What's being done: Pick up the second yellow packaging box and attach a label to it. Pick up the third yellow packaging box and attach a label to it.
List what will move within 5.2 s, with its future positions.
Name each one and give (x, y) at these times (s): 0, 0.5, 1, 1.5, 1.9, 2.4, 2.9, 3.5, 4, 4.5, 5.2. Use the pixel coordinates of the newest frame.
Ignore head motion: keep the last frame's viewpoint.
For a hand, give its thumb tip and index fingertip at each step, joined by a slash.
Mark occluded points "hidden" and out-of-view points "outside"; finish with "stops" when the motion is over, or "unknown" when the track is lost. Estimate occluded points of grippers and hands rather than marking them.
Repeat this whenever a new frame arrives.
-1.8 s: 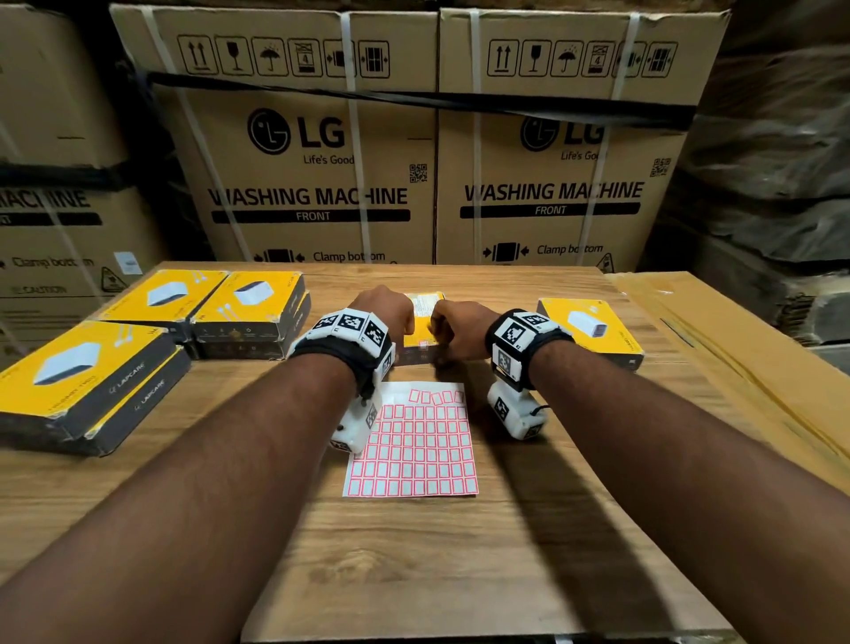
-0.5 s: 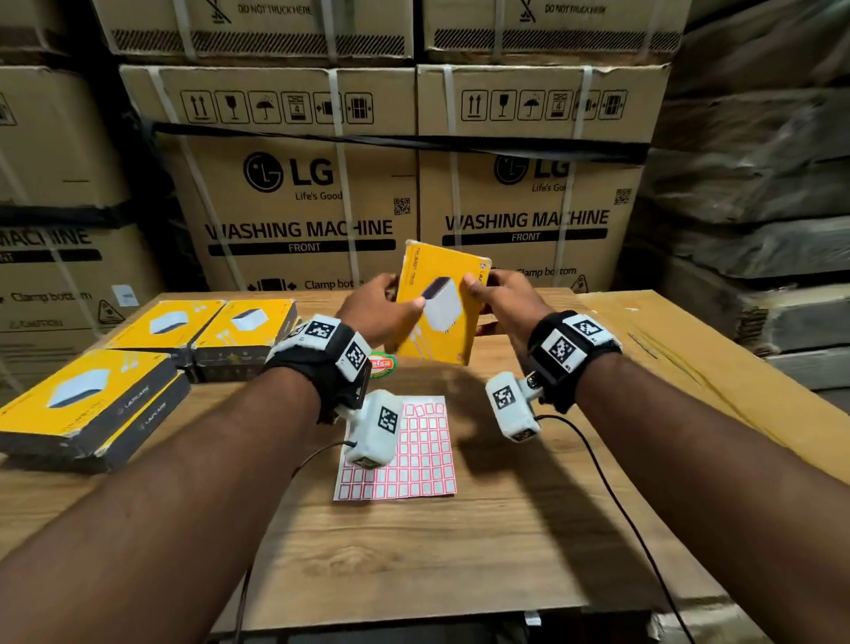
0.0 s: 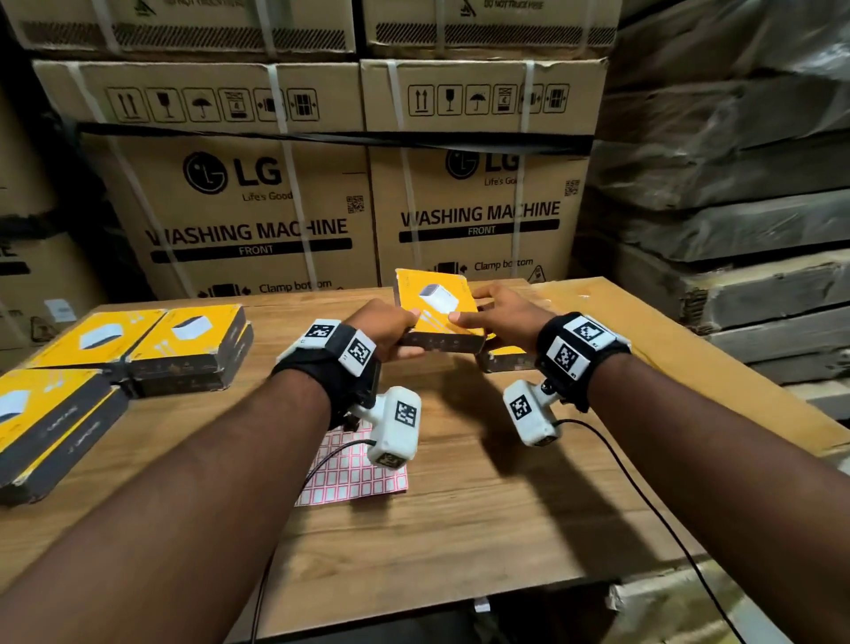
yellow packaging box: (437, 309) (503, 312) (504, 318) (485, 311) (517, 317) stops
yellow packaging box: (29, 414) (29, 414) (29, 414) (29, 414) (29, 414) outside outside (170, 352) (272, 352) (277, 378) (247, 393)
left hand: (421, 314)/(421, 322) (492, 316)/(494, 328) (500, 327)/(498, 337) (444, 316)/(421, 301) (247, 336)/(220, 319) (22, 412)/outside (22, 378)/outside (213, 311)/(186, 303) (291, 342)/(261, 329) (299, 378)/(300, 384) (313, 388)/(274, 394)
right hand: (449, 318)/(464, 304) (523, 336)/(530, 302) (532, 340)/(537, 312) (462, 336)/(486, 293) (249, 360)/(275, 334) (16, 462)/(70, 407) (45, 463)/(86, 380) (229, 329)/(247, 314) (323, 297)/(340, 318) (326, 350)/(350, 352) (357, 409)/(376, 384)

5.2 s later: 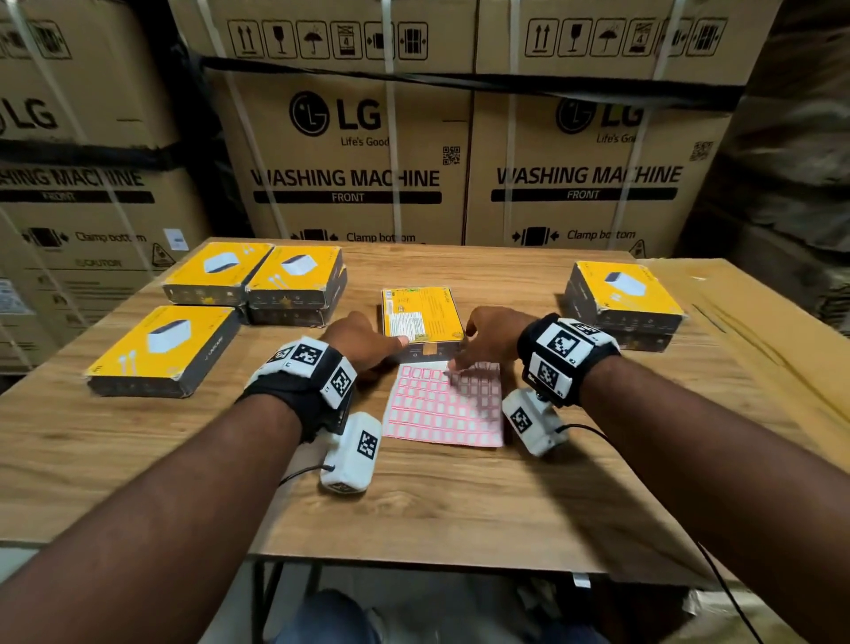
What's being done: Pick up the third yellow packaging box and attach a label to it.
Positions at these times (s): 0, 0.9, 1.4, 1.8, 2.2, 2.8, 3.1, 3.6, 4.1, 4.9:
yellow packaging box: (422, 321) (422, 321) (422, 321) (422, 321) (422, 321) (422, 321) (422, 321) (424, 332) (431, 324) (433, 337)
sheet of red-bordered labels: (445, 405) (422, 436) (406, 419) (416, 403) (414, 406) (423, 423) (423, 425) (438, 443) stops
small red-bordered label: hidden hidden hidden hidden hidden hidden hidden (451, 317) (439, 333) (423, 313)
left hand: (410, 337)/(370, 338) (408, 389)/(396, 362) (418, 342)/(395, 332) (397, 340)/(393, 327) (404, 344)/(395, 326) (413, 372)/(413, 355) (411, 378)/(416, 365) (399, 339)/(389, 338) (423, 349)/(410, 308) (411, 316)/(418, 307)
right hand: (452, 364)/(470, 342) (444, 388)/(448, 377) (421, 363)/(429, 339) (409, 352)/(404, 332) (413, 354)/(411, 342) (419, 361)/(418, 360) (417, 367)/(418, 366) (444, 316)/(453, 319) (445, 330)/(441, 334) (427, 302)/(426, 311)

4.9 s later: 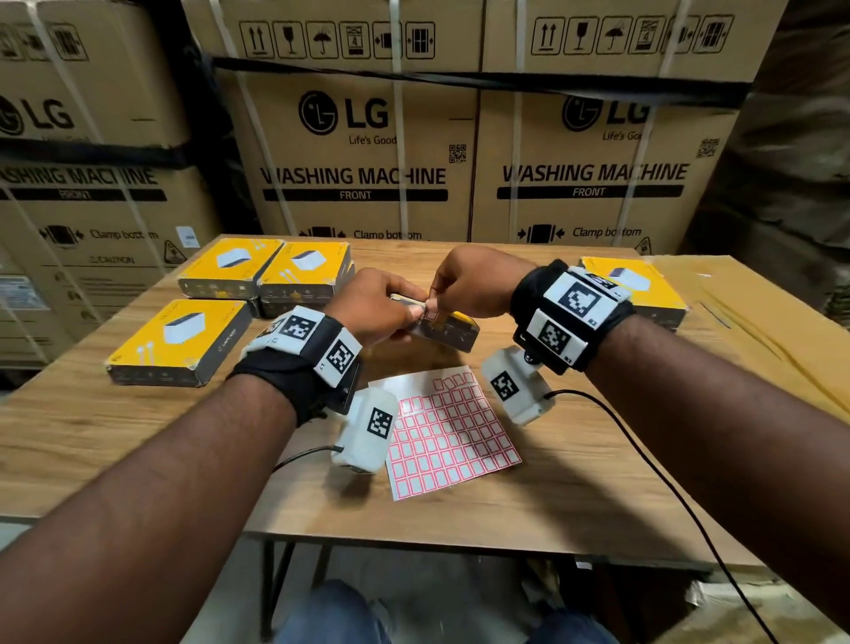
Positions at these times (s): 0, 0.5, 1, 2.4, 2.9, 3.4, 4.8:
left hand: (418, 309)/(425, 300) (421, 310)/(426, 300) (419, 308)/(424, 299) (422, 307)/(427, 300) (422, 310)/(426, 300) (427, 311)/(430, 301) (414, 291)/(423, 293)
right hand: (434, 295)/(433, 304) (438, 295)/(432, 303) (429, 312)/(434, 305) (431, 296)/(435, 296) (433, 307)/(438, 304) stops

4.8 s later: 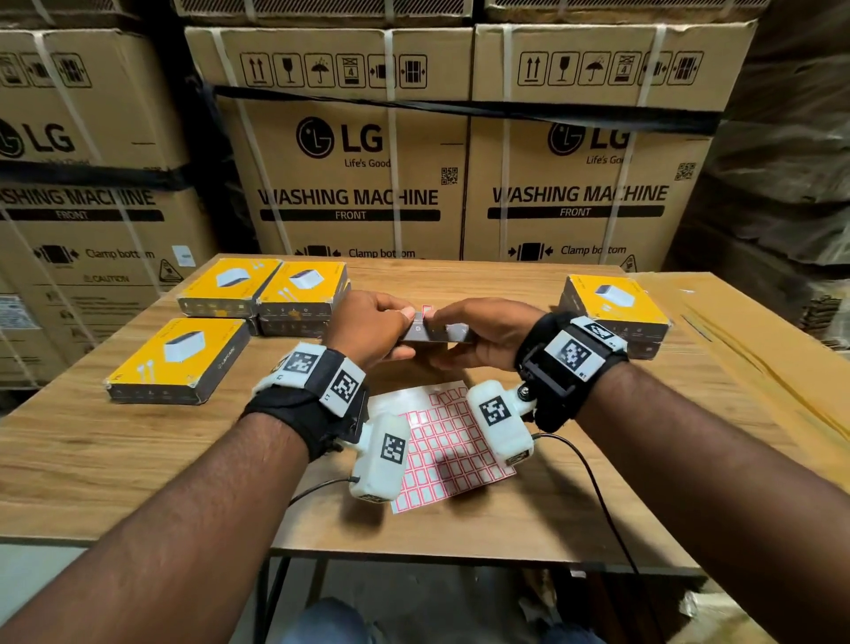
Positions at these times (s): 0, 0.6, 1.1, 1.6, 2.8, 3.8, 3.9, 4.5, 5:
yellow packaging box: (433, 331) (435, 312) (434, 299) (430, 275) (429, 271) (440, 322) (438, 321) (430, 324) (421, 337)
small red-bordered label: (420, 320) (432, 311) (437, 306) hidden hidden hidden hidden hidden hidden
left hand: (411, 309)/(419, 311) (415, 293)/(418, 300) (421, 283)/(426, 290) (413, 280)/(410, 278) (428, 271)/(407, 275) (406, 298)/(390, 277) (397, 298)/(389, 282) (404, 308)/(408, 318) (417, 362)/(393, 368)
right hand: (426, 322)/(433, 324) (437, 307)/(438, 310) (442, 292)/(447, 296) (421, 284)/(448, 283) (433, 323)/(447, 278) (474, 288)/(467, 301) (483, 290)/(475, 297) (435, 352)/(448, 311) (450, 361)/(450, 332)

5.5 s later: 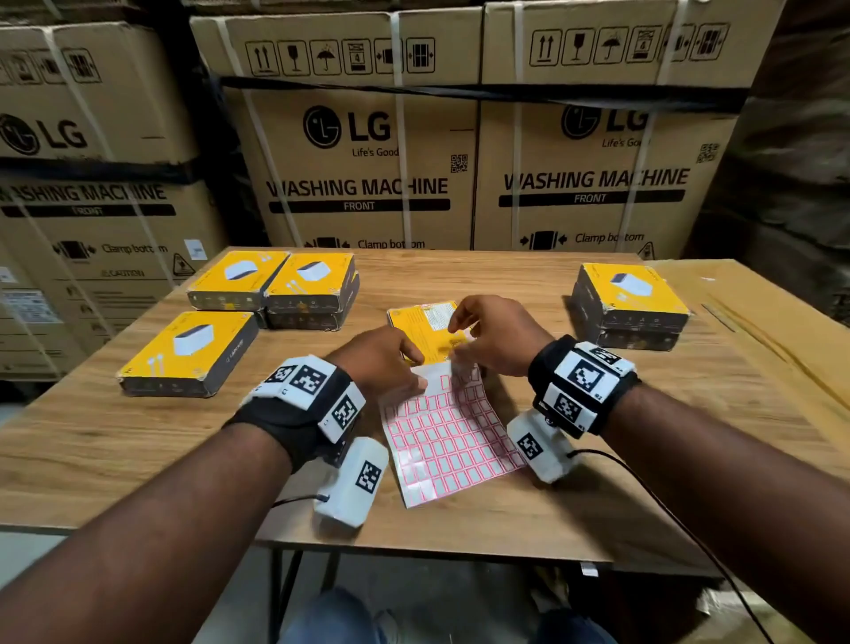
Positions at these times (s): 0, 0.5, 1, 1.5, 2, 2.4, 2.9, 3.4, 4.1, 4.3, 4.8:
sheet of red-bordered labels: (448, 432) (436, 418) (447, 416) (447, 425) (439, 439) (440, 451) stops
small red-bordered label: hidden hidden hidden hidden (443, 367) (473, 349) (448, 346) (441, 306) (429, 312) stops
left hand: (424, 383)/(420, 363) (431, 359)/(424, 374) (430, 341)/(416, 365) (434, 363)/(429, 380) (437, 377)/(428, 388) (420, 345)/(408, 347) (433, 357)/(410, 300) (421, 311)/(421, 302) (412, 307)/(414, 302) stops
right hand: (448, 351)/(451, 330) (445, 352)/(450, 339) (440, 359)/(437, 342) (443, 366)/(444, 359) (443, 356)/(449, 357) (468, 348)/(475, 349) (457, 364)/(452, 346) (450, 305)/(450, 305) (442, 305)/(436, 312) (439, 302)/(436, 311) (428, 309)/(432, 312)

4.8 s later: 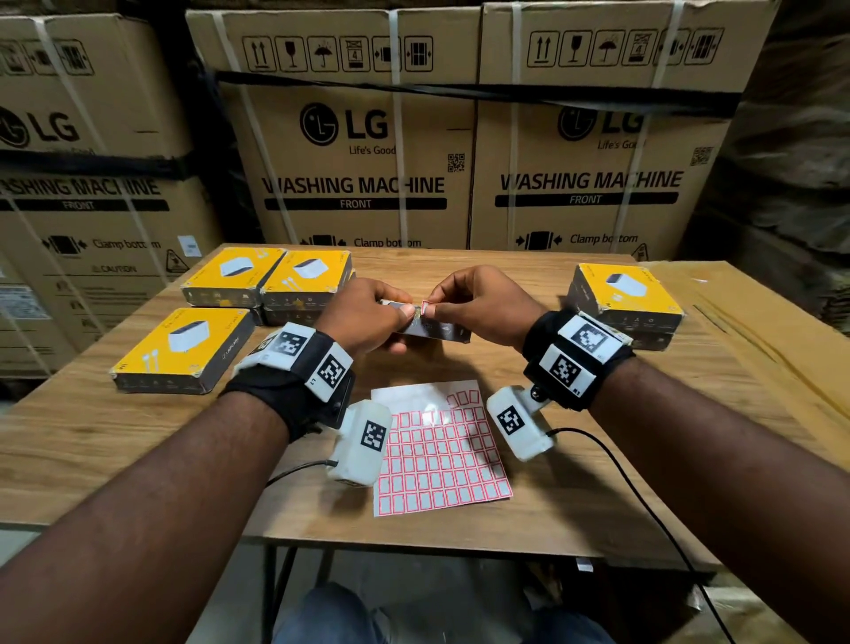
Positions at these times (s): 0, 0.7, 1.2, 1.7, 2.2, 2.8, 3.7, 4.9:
left hand: (411, 305)/(413, 301) (412, 308)/(413, 304) (404, 311)/(412, 308) (410, 313)/(415, 311) (413, 320)/(417, 316) (414, 332)/(418, 318) (396, 312)/(408, 315) (405, 321)/(425, 315)
right hand: (426, 307)/(430, 310) (422, 312)/(431, 308) (416, 309)/(422, 312) (419, 314)/(426, 316) (421, 329)/(424, 335) (416, 321)/(426, 337) (415, 323)/(424, 336) (421, 338)/(456, 323)

